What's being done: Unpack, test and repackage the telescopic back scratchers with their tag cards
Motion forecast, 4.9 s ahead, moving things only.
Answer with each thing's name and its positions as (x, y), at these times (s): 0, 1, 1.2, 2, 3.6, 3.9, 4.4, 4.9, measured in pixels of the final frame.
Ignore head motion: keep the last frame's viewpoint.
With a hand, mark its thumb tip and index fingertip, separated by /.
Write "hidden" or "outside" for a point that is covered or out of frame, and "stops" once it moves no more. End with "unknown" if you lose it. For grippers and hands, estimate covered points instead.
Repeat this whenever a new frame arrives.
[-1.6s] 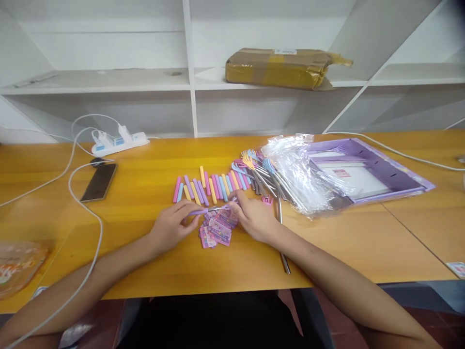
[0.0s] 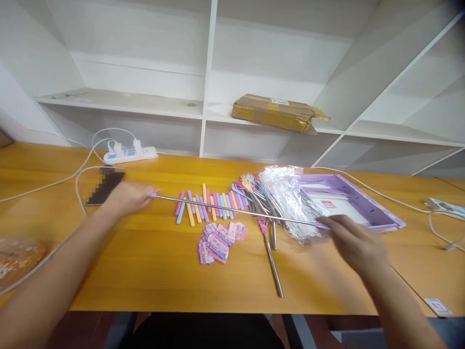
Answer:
purple telescopic back scratcher: (236, 210) (251, 210) (236, 205) (207, 218) (272, 211) (274, 209) (252, 203) (233, 192)
left hand: (160, 193)/(149, 200) (173, 206)/(181, 208) (180, 214)/(191, 213) (191, 222)/(188, 222) (169, 200)/(165, 207) (176, 205)/(168, 212) (178, 206)/(175, 214) (180, 206)/(176, 214)
right hand: (329, 226)/(315, 223) (331, 221)/(324, 219) (291, 204)/(290, 201) (224, 219)/(228, 220) (377, 229)/(380, 236) (371, 222)/(366, 224) (331, 208)/(325, 209) unknown

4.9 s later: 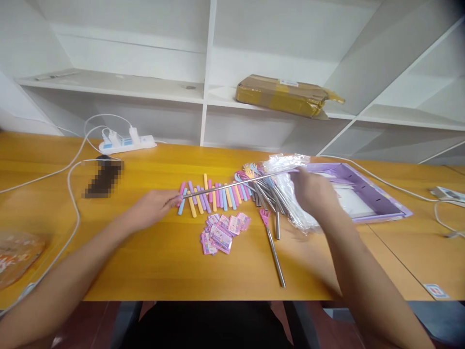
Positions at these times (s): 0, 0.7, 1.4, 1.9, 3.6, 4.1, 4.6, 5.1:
purple telescopic back scratcher: (236, 183) (203, 212) (204, 215) (203, 213) (296, 209) (257, 200) (220, 204) (204, 204)
left hand: (180, 198)/(176, 206) (190, 215)/(187, 213) unknown

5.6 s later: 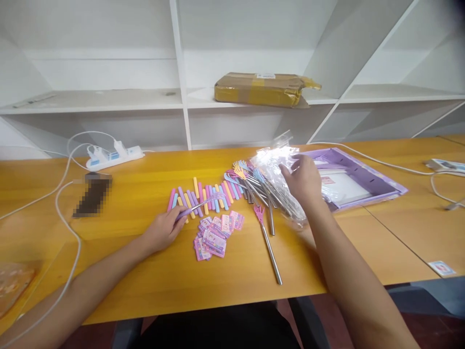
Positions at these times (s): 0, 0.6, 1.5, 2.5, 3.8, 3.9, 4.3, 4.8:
purple telescopic back scratcher: (195, 207) (210, 218) (236, 210) (204, 221) (171, 218) (173, 213) (181, 213) (187, 215)
clear plastic bag: (283, 160) (219, 187) (176, 206) (185, 213) (165, 214) (169, 210) (177, 210) (183, 208)
right hand: (279, 165)/(292, 157) (218, 209)/(222, 194) (236, 194)/(227, 198) (212, 225)/(205, 214) (206, 255)/(207, 227) (208, 256)/(203, 231) (212, 244)/(206, 248) (206, 243)/(207, 223)

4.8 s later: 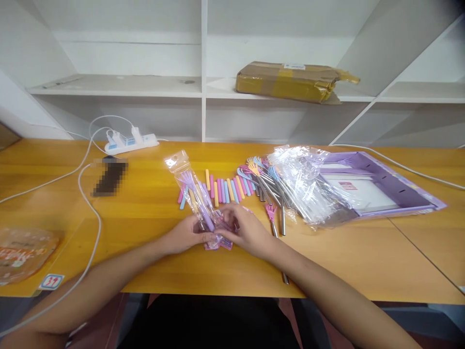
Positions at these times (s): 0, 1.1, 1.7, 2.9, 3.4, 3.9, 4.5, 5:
purple telescopic back scratcher: (199, 204) (214, 274) (208, 272) (215, 274) stops
clear plastic bag: (196, 197) (213, 271) (208, 270) (215, 271) stops
pink tag card: hidden (237, 216) (236, 215) (218, 208) (215, 211) stops
left hand: (218, 239)/(219, 230) (212, 233)/(216, 209) (198, 200)/(197, 211) (212, 218)/(222, 214) (212, 217)/(217, 220) (212, 218)/(216, 214) (209, 217)/(210, 206) (209, 217)/(216, 209)
right hand: (216, 233)/(218, 214) (211, 253)/(211, 248) (235, 225)/(235, 210) (227, 207)/(227, 206) (226, 215)/(221, 211) (227, 213)/(223, 212) (228, 213)/(220, 213) (227, 217)/(216, 204)

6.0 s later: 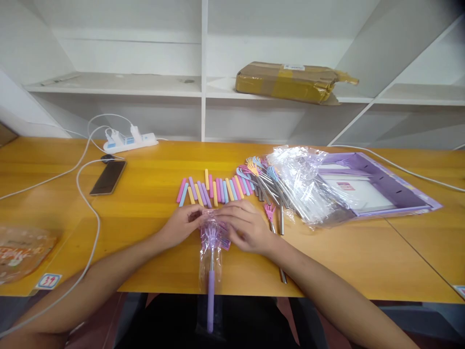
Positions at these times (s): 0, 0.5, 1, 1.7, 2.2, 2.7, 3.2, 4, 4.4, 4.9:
purple telescopic back scratcher: (211, 274) (214, 274) (215, 275) (220, 236) (332, 151) (342, 176) (343, 172) stops
clear plastic bag: (211, 273) (212, 272) (213, 272) (214, 237) (328, 148) (340, 176) hidden hidden hidden hidden
pink tag card: (209, 214) (209, 212) (210, 213) (185, 186) (310, 111) hidden hidden hidden hidden hidden
pink handle sleeve: (181, 190) (181, 190) (181, 190) (181, 190) (181, 190) (181, 190) (181, 181) (171, 187) (170, 188) (199, 190)
metal back scratcher with pink claw: (277, 243) (277, 243) (277, 243) (277, 243) (277, 243) (277, 243) (277, 243) (278, 243) (278, 245) (275, 199)
left hand: (210, 216)/(211, 217) (208, 216)/(207, 219) (208, 216)/(208, 219) (200, 204)/(193, 190) (195, 200)/(194, 198) (199, 205)/(199, 202) (183, 194)/(183, 186) (175, 199)/(172, 189) (174, 200)/(169, 186) (190, 198)/(190, 200)
right hand: (228, 225)/(212, 219) (225, 229)/(210, 229) (231, 222)/(223, 226) (216, 251)/(219, 244) (327, 158)/(328, 151) (336, 181)/(332, 185) (298, 169)/(292, 169) (265, 218)/(283, 217) (267, 225)/(276, 224) (278, 172)/(275, 180)

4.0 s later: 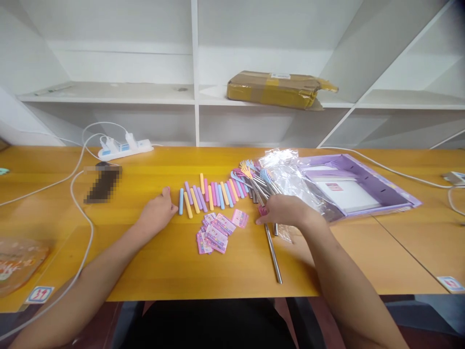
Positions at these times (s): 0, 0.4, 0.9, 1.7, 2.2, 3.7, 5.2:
pink handle sleeve: (166, 193) (165, 193) (193, 195) (202, 205) (204, 208) (203, 210) (204, 214)
metal back scratcher with pink claw: (271, 244) (271, 246) (265, 201) (245, 186) (242, 190) (238, 194) (228, 203)
left hand: (171, 204)/(168, 195) (170, 206)/(165, 192) (186, 203)/(186, 205) (192, 212)/(191, 212) (193, 213)/(193, 214) (193, 217)/(193, 219) (200, 222)/(207, 217)
right hand: (260, 220)/(276, 219) (261, 227)/(270, 226) (269, 175)/(266, 183) (264, 178)/(256, 183) (264, 177)/(258, 182) (263, 178)/(247, 189) (236, 197)/(221, 207)

